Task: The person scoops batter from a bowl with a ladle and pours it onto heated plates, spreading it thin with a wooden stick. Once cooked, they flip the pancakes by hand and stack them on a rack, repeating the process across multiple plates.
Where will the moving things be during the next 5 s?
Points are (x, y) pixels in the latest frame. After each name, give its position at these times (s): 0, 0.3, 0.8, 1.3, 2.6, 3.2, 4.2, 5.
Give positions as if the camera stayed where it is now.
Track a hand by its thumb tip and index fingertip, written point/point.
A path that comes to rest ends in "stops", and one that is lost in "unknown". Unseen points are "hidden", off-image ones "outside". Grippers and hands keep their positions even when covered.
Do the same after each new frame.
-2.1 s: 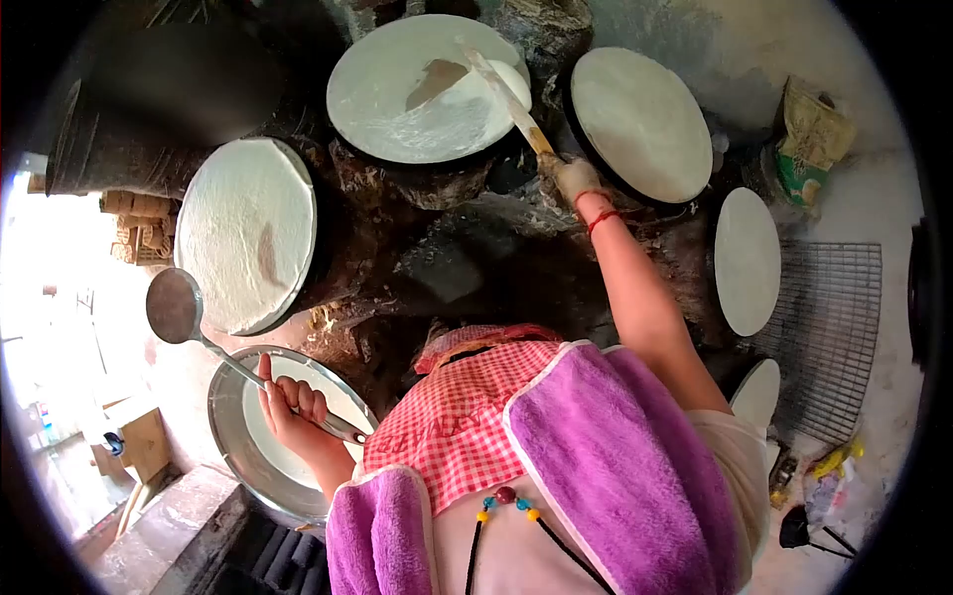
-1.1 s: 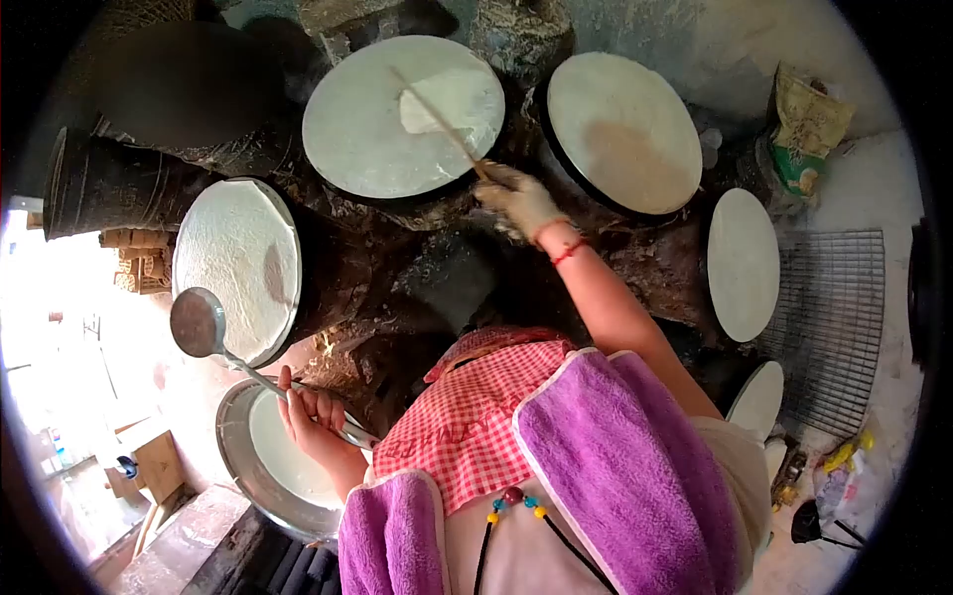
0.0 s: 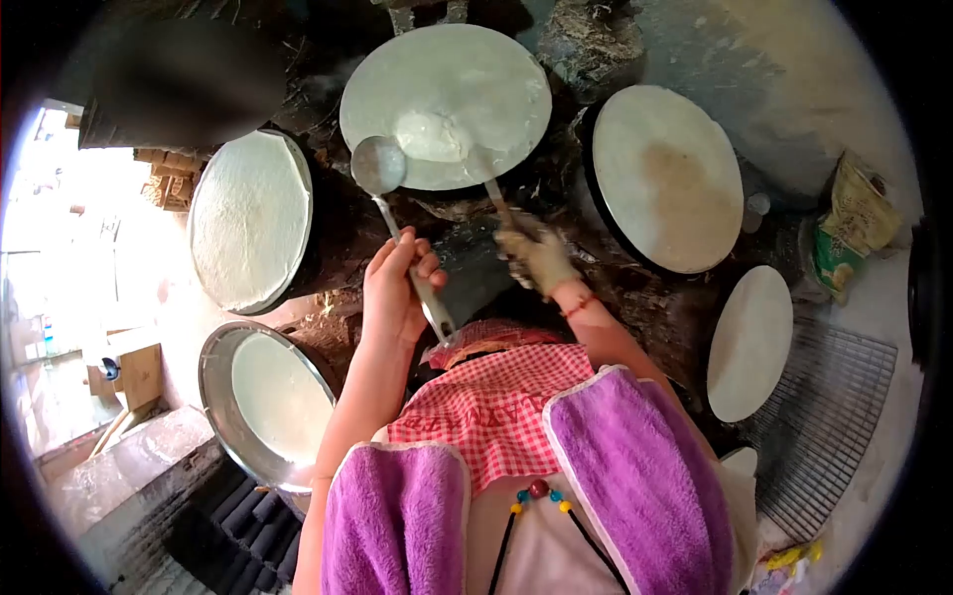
metal ladle: (396, 235) (378, 229) (200, 376) (246, 474) (216, 318) (170, 389) (246, 467) (237, 453)
wooden spreading stick: (490, 181) (486, 187) (521, 178) (303, 131) (228, 256) (207, 274) (274, 296) (233, 283)
left hand: (407, 235)/(418, 228) (362, 231)/(386, 208) (220, 440)/(228, 397) (255, 492)/(255, 473) (218, 320)/(225, 308) (180, 415)/(179, 387) (252, 482)/(252, 463) (244, 475)/(245, 452)
right hand: (502, 238)/(502, 227) (517, 234)/(512, 225) (520, 218)/(525, 196) (329, 247)/(328, 222) (271, 254)/(267, 240) (269, 281)/(258, 259) (334, 314)/(326, 291) (291, 330)/(289, 320)

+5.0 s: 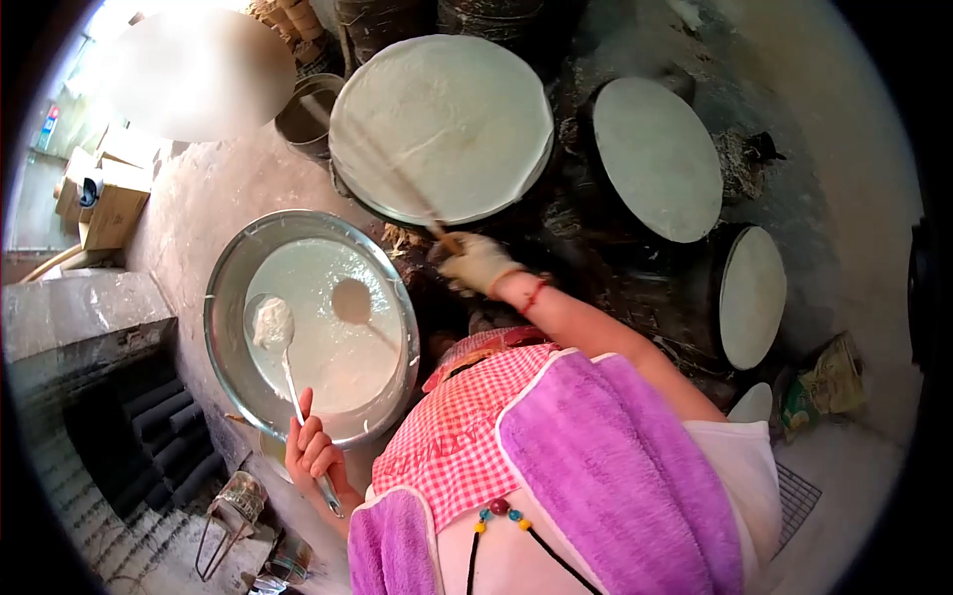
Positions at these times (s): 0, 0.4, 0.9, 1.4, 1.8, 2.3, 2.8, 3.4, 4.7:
metal ladle: (293, 390) (294, 377) (309, 395) (311, 407) (298, 404) (324, 391) (363, 349) (593, 464) (711, 559)
wooden spreading stick: (390, 176) (500, 132) (392, 248) (370, 205) (378, 226) hidden hidden hidden (633, 593)
thin round pancake: (441, 128) (441, 128) (441, 128) (436, 124) (439, 128) (445, 15) (593, 49) (748, 559) (651, 546)
left hand: (291, 423)/(309, 392) (289, 410)/(310, 373) (309, 431)/(324, 388) (313, 441)/(324, 399) (311, 444)/(319, 407) (324, 429)/(334, 390) (353, 397)/(368, 360) (555, 484)/(576, 469) (707, 569)/(704, 560)
right hand: (441, 268)/(437, 255) (550, 178)/(542, 158) (495, 188)/(469, 186) (505, 185)/(472, 168) (498, 175)/(464, 172) outside (723, 37)/(729, 14) outside (614, 584)/(608, 585)

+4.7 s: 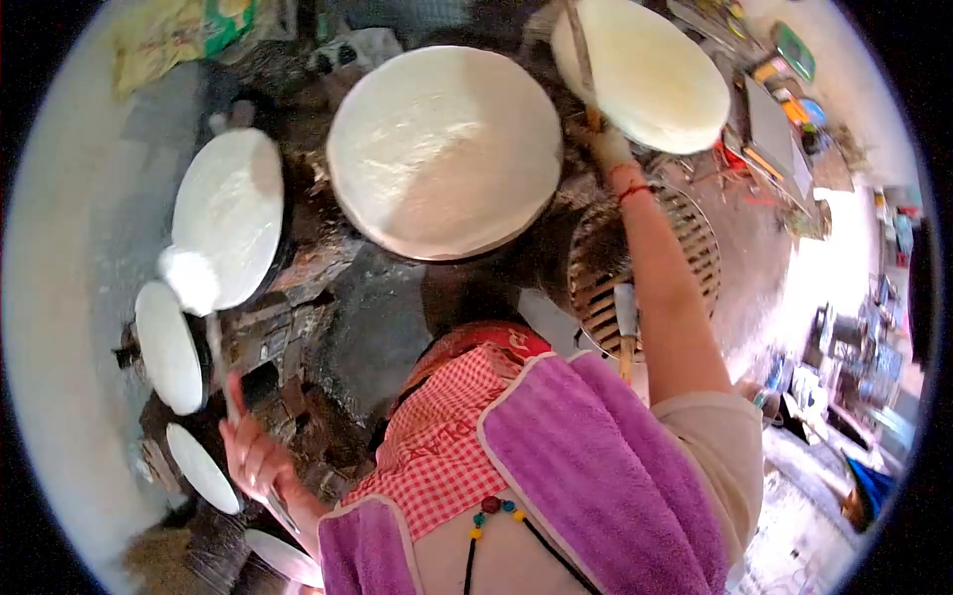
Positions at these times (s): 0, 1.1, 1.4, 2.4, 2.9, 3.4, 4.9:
metal ladle: (220, 372) (251, 427) (253, 415) (238, 424) (256, 411) (247, 460) (419, 563)
wooden spreading stick: (581, 59) (547, 14) (530, 18) outside outside (484, 9) (392, 554)
thin round pancake: (444, 150) (444, 150) (447, 150) (471, 108) (639, 69) (639, 69) hidden
left hand: (221, 423)/(233, 376) (252, 465)/(262, 430) (257, 459)/(268, 422) (238, 454)/(248, 422) (255, 459)/(270, 421) (267, 503)/(263, 467) (417, 564)/(412, 558)
right hand: (571, 127)/(588, 119) (529, 72)/(541, 62) (530, 69)/(547, 51) (556, 30)/(573, 8) outside (576, 124)/(566, 105) (370, 545)/(371, 546)

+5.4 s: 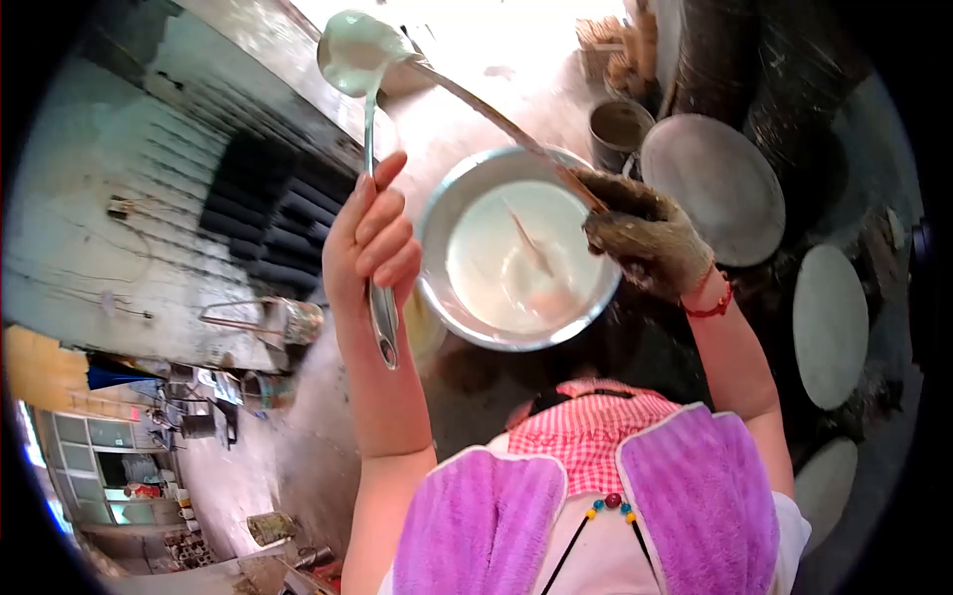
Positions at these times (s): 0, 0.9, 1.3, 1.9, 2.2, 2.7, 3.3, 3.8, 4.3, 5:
metal ladle: (369, 164) (718, 146) (761, 206) (513, 190) (482, 246) (477, 222) (513, 233) (503, 227) (504, 223) (608, 173)
wooden spreading stick: (506, 126) (793, 229) (781, 246) (779, 212) (742, 175) (745, 193) (737, 180) (745, 189) (744, 151) (745, 208)
left hand: (365, 183)/(404, 159) (706, 149)/(730, 165) (761, 200)/(761, 207) (529, 204)/(535, 200) (494, 254)/(500, 253) (489, 237)/(497, 234) (525, 251)/(534, 244) (513, 249)/(524, 241) (513, 242)/(526, 236) (600, 218)/(597, 188)
right hand: (604, 228)/(580, 189) (777, 312)/(779, 296) (768, 313)/(770, 301) (754, 261)/(758, 254) (745, 241)/(749, 235) (739, 232)/(743, 227) (761, 237)/(756, 230) (764, 224)/(759, 214) (769, 203)/(765, 190) (776, 243)/(770, 227)

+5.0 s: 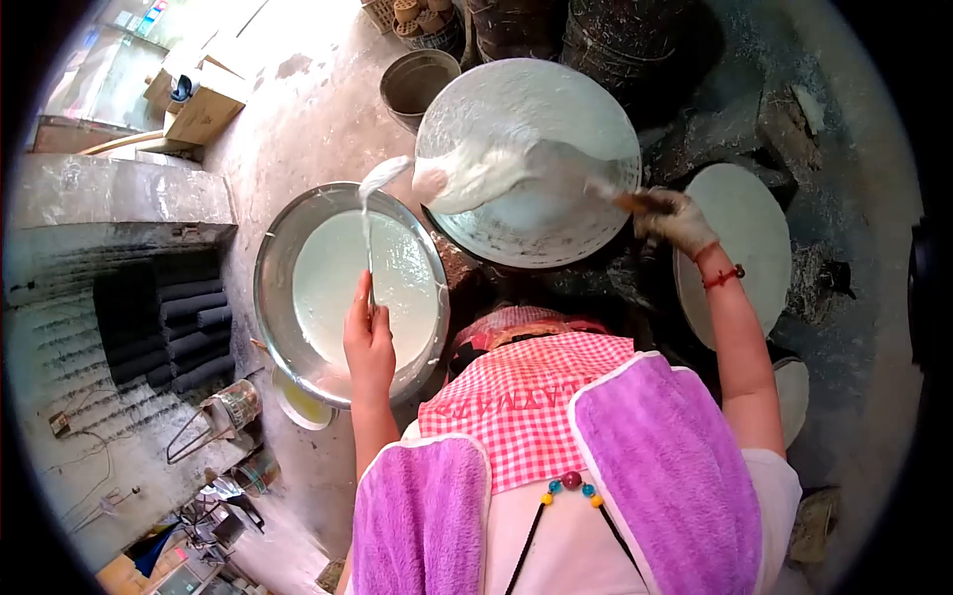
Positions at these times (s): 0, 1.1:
metal ladle: (369, 245) (297, 334)
wooden spreading stick: (581, 178) (434, 203)
left hand: (381, 310)/(363, 276) (314, 364)/(327, 340)
right hand: (636, 217)/(624, 191) (447, 282)/(452, 277)

